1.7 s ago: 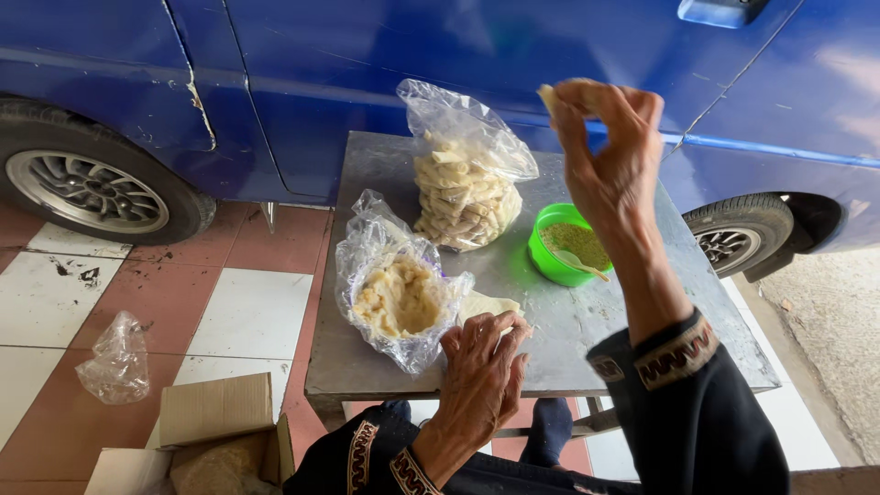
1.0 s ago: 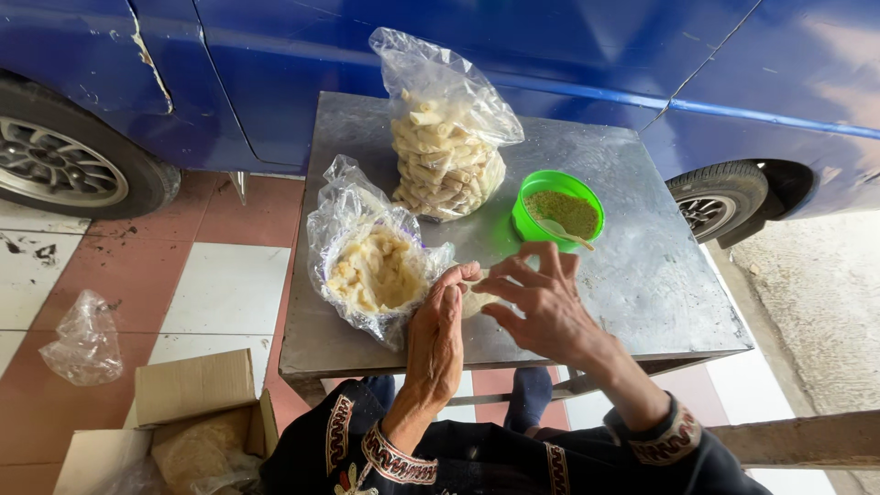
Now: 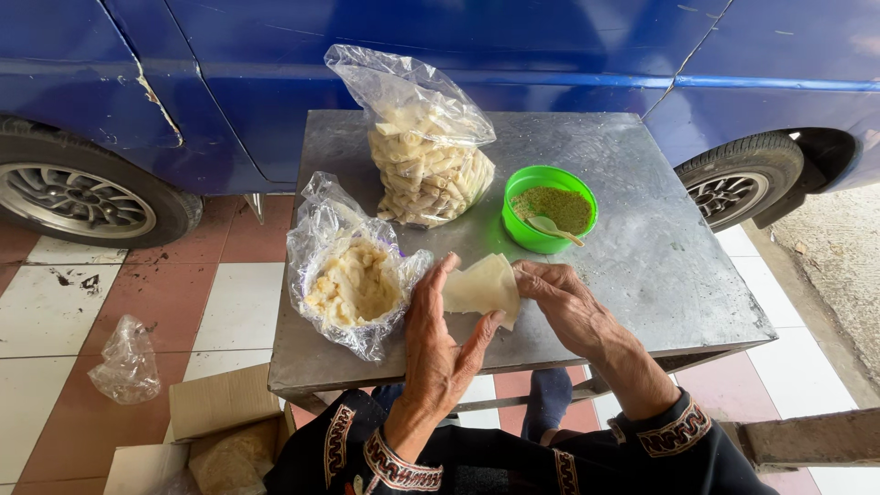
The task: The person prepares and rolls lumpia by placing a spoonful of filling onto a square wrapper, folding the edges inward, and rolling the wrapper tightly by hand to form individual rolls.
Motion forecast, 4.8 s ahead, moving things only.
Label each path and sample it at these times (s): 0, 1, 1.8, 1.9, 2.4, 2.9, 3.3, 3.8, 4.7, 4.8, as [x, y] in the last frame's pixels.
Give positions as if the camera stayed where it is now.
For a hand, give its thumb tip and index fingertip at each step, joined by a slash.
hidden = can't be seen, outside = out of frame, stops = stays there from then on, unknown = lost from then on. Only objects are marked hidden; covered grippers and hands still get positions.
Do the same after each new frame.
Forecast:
thin pale lumpia wrapper: [487, 286] [514, 324] [548, 299] [546, 293] [568, 285] [540, 315] [545, 328] [536, 326] hidden hidden
thin pale lumpia wrapper: hidden hidden [489, 301] [476, 295] [475, 291] [464, 289] stops
left hand: [496, 316]/[448, 263] [539, 339]/[523, 284] [488, 303]/[484, 285] [471, 290]/[463, 268] [460, 297]/[478, 251] [543, 363]/[533, 334] [532, 359]/[520, 337] [537, 365]/[523, 327] [529, 358]/[513, 355] [520, 351]/[519, 308]
right hand: [518, 273]/[510, 303] [532, 312]/[514, 315] [581, 277]/[553, 288] [588, 277]/[560, 289] [570, 312]/[568, 304] [550, 363]/[544, 337] [583, 363]/[582, 338] [527, 357]/[520, 323] [398, 329]/[390, 287] [427, 327]/[420, 301]

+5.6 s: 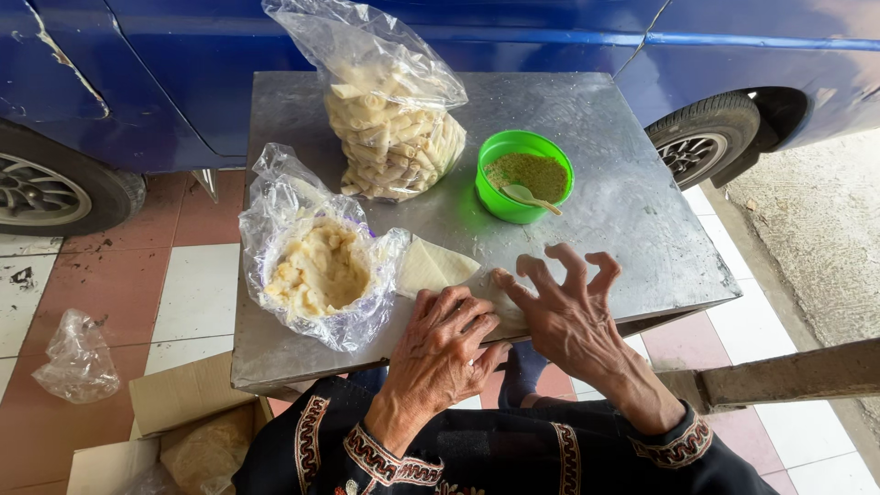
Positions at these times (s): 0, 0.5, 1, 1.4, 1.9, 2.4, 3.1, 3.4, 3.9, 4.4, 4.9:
small cream plastic spoon: [529, 198] [529, 198] [529, 198] [529, 198] [543, 184] [527, 187] [548, 293] [551, 297] [563, 303] [576, 280] [553, 185]
left hand: [503, 349]/[491, 321] [501, 346]/[490, 322] [501, 348]/[489, 325] [502, 346]/[489, 322] [492, 332]/[491, 320] [489, 333]/[489, 308] [489, 338]/[479, 310] [484, 334]/[479, 309] [491, 333]/[482, 312] [487, 323]/[484, 315] [490, 322]/[492, 310]
right hand: [529, 299]/[495, 280] [540, 306]/[494, 284] [540, 295]/[501, 274] [558, 251]/[550, 222] [563, 188]/[559, 180] [577, 178]/[560, 182] [601, 288]/[585, 289] [602, 295]/[590, 291] [619, 302]/[604, 298] [642, 285]/[619, 288] [572, 180]/[567, 181]

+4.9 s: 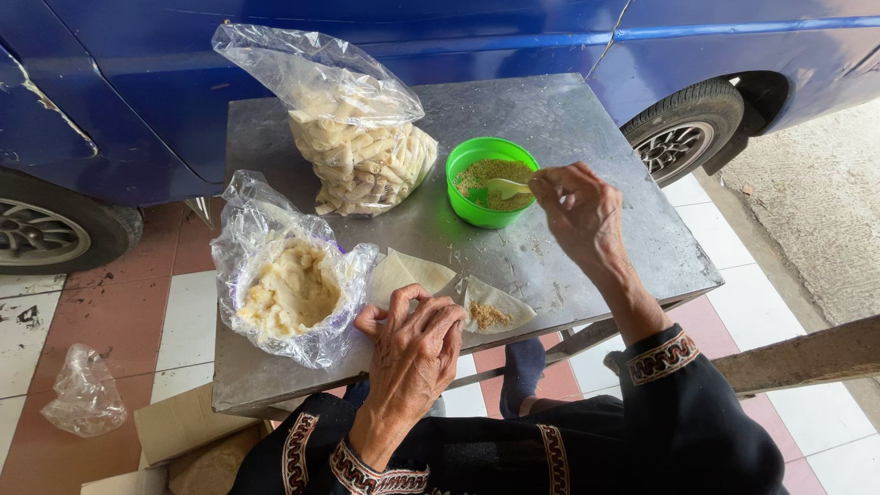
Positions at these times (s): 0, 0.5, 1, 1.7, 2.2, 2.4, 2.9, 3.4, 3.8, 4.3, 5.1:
thin pale lumpia wrapper: [492, 309] [492, 309] [487, 309] [479, 308] [478, 305] [477, 307] [473, 303] [476, 301] [475, 299] stops
small cream plastic spoon: [517, 188] [500, 206] stops
left hand: [460, 326]/[461, 315] [466, 324]/[464, 312] [469, 323]/[466, 314] [482, 334]/[477, 297] [478, 332]/[475, 319] [470, 324]/[474, 305] [480, 335]/[471, 296] [470, 319]/[469, 306] [471, 323]/[471, 311] [475, 318]/[472, 306] [471, 316]/[468, 302]
right hand: [536, 182]/[533, 183] [540, 287]/[539, 284] [517, 322]/[518, 305] [493, 330]/[482, 308] [492, 338]/[488, 319] [488, 345]/[483, 320] [493, 321]/[487, 311] [490, 313]/[485, 303] [491, 312]/[487, 303] [487, 303]/[485, 297] [489, 313]/[484, 299]

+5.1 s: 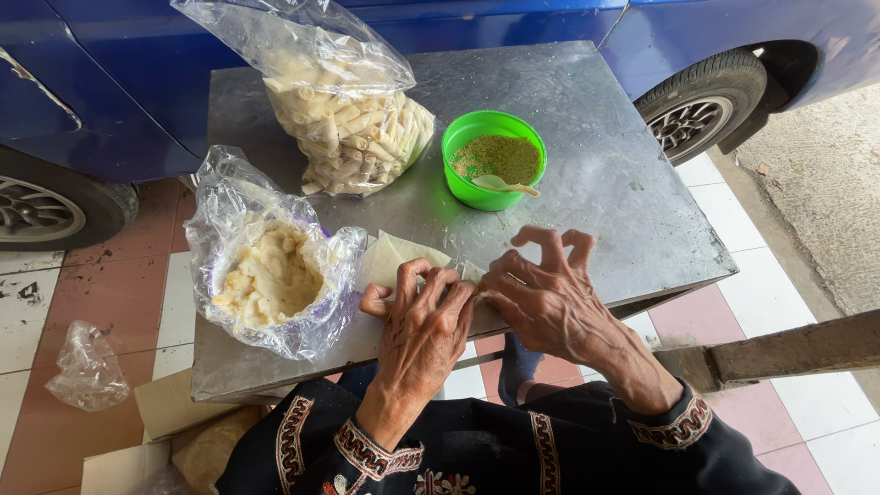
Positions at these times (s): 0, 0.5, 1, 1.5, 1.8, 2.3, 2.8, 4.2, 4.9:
thin pale lumpia wrapper: [474, 281] [471, 279] [473, 276] [470, 277] [472, 275] [466, 271] [460, 253] hidden hidden
thin pale lumpia wrapper: [407, 253] [407, 253] [407, 253] [407, 253] [407, 253] [407, 253] [407, 253] [407, 253] [436, 262]
left hand: [471, 305]/[468, 290] [470, 299]/[468, 286] [469, 297]/[466, 285] [463, 295]/[462, 283] [464, 290]/[463, 273] [458, 294]/[455, 272] [443, 302]/[447, 251] [397, 301]/[377, 258] [430, 311]/[363, 249]
right hand: [491, 302]/[486, 288] [489, 289]/[481, 276] [484, 291]/[484, 277] [485, 289]/[480, 272] [486, 283]/[476, 268] [490, 285]/[474, 267] [480, 279]/[464, 235] [389, 193]/[399, 177] [456, 262]/[459, 249]

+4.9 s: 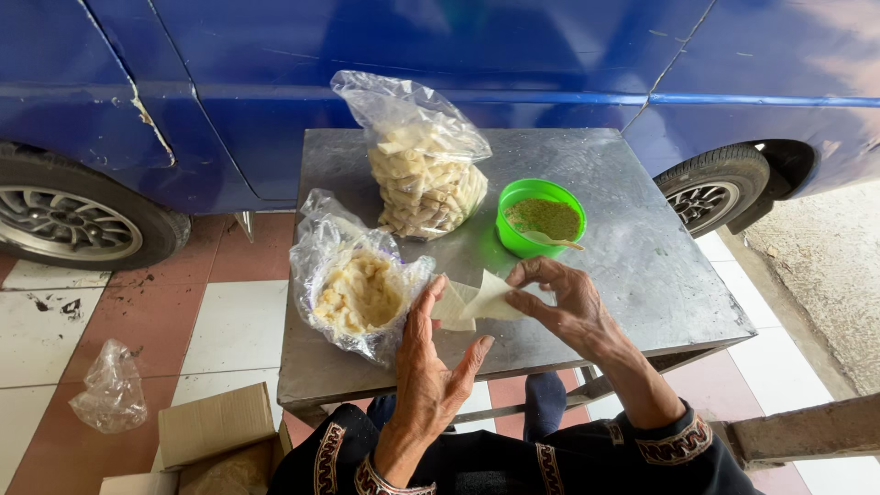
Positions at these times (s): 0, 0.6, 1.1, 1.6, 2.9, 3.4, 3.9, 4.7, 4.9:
thin pale lumpia wrapper: [492, 298] [534, 331] [534, 330] [527, 345] hidden hidden [525, 332] stops
left hand: [488, 339]/[437, 280] [517, 331]/[515, 316] [494, 320]/[521, 314] [534, 351]/[521, 300] [520, 354]/[501, 369] [516, 356]/[508, 341] [519, 368]/[511, 348] [513, 373]/[507, 352] [512, 373]/[506, 348]
right hand: [509, 300]/[510, 289] [562, 340]/[559, 320] [548, 359]/[551, 345] [548, 347]/[543, 327] [405, 320]/[376, 316] [453, 335]/[446, 310] [556, 333]/[523, 309] [562, 339]/[526, 313] [540, 334]/[513, 307]

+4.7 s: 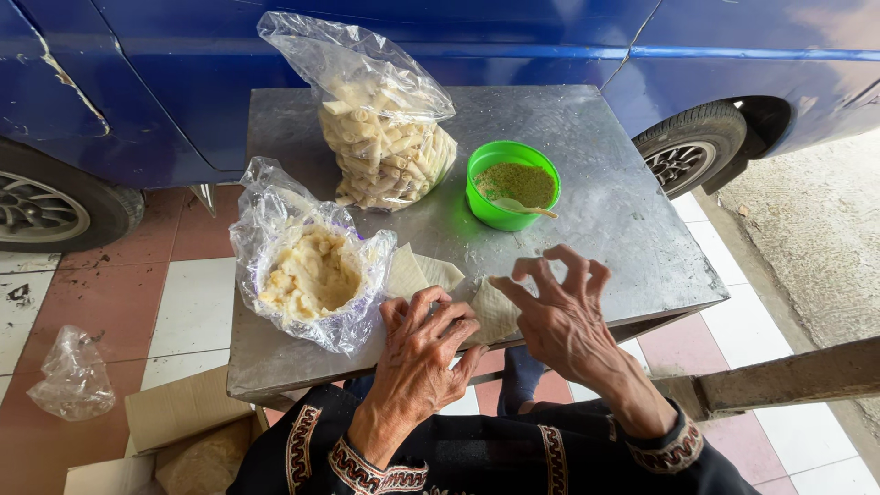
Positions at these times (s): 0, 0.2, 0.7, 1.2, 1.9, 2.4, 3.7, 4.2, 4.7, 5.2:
small cream plastic spoon: [523, 208] [523, 208] [523, 208] [508, 191] [518, 181] [514, 173] [528, 320] [533, 316] [532, 158] [505, 204]
left hand: [480, 352]/[473, 330] [479, 352]/[472, 326] [478, 351]/[470, 329] [472, 354]/[466, 319] [473, 352]/[463, 322] [473, 351]/[462, 322] [465, 344]/[468, 326] [469, 343]/[464, 317] [479, 351]/[476, 327] [483, 349]/[485, 311]
right hand: [531, 313]/[493, 288] [508, 309]/[480, 282] [551, 264]/[536, 244] [531, 207]/[541, 200] [549, 179]/[554, 188] [548, 167]/[538, 171] [566, 327]/[564, 320] [562, 340]/[562, 333] [544, 182]/[547, 171] [537, 304]/[536, 292]

